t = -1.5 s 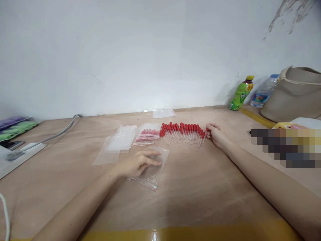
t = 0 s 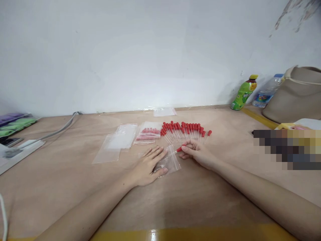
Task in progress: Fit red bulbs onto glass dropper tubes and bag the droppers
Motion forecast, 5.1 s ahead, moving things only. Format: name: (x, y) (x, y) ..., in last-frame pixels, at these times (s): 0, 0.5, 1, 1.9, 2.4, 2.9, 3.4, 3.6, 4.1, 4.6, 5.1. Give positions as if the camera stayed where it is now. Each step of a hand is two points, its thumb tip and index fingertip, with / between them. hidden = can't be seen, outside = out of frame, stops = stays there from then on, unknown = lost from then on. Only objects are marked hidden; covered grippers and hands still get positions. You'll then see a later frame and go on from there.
glass dropper with red bulb: (174, 153) (170, 158) (168, 160) (168, 160) (169, 160) (169, 161) (166, 165) stops
glass dropper with red bulb: (207, 138) (207, 138) (207, 138) (215, 141) (189, 142) (178, 155) (168, 162) stops
glass dropper with red bulb: hidden hidden hidden hidden hidden hidden hidden hidden hidden (207, 140) (196, 144)
left hand: (166, 171)/(168, 151) (167, 163)/(171, 149) (157, 169)/(164, 153) unknown
right hand: (182, 147)/(185, 146) (178, 160)/(179, 155) (178, 161)/(178, 161) (207, 132)/(211, 134) (195, 130)/(198, 130) (183, 157)/(183, 155) (179, 159)/(181, 163) (191, 136)/(192, 139) (200, 131)/(203, 134) (204, 127)/(207, 130) (198, 127)/(201, 130)

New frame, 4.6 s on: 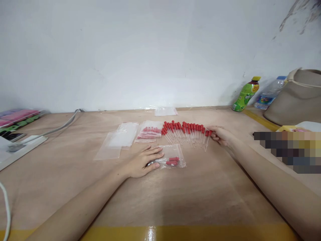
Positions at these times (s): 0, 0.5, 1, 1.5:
glass dropper with red bulb: (208, 140) (197, 144) (178, 151) (169, 154)
right hand: (205, 127)/(208, 130) (200, 127)/(202, 130) (185, 150)/(185, 146) (179, 153)/(179, 149)

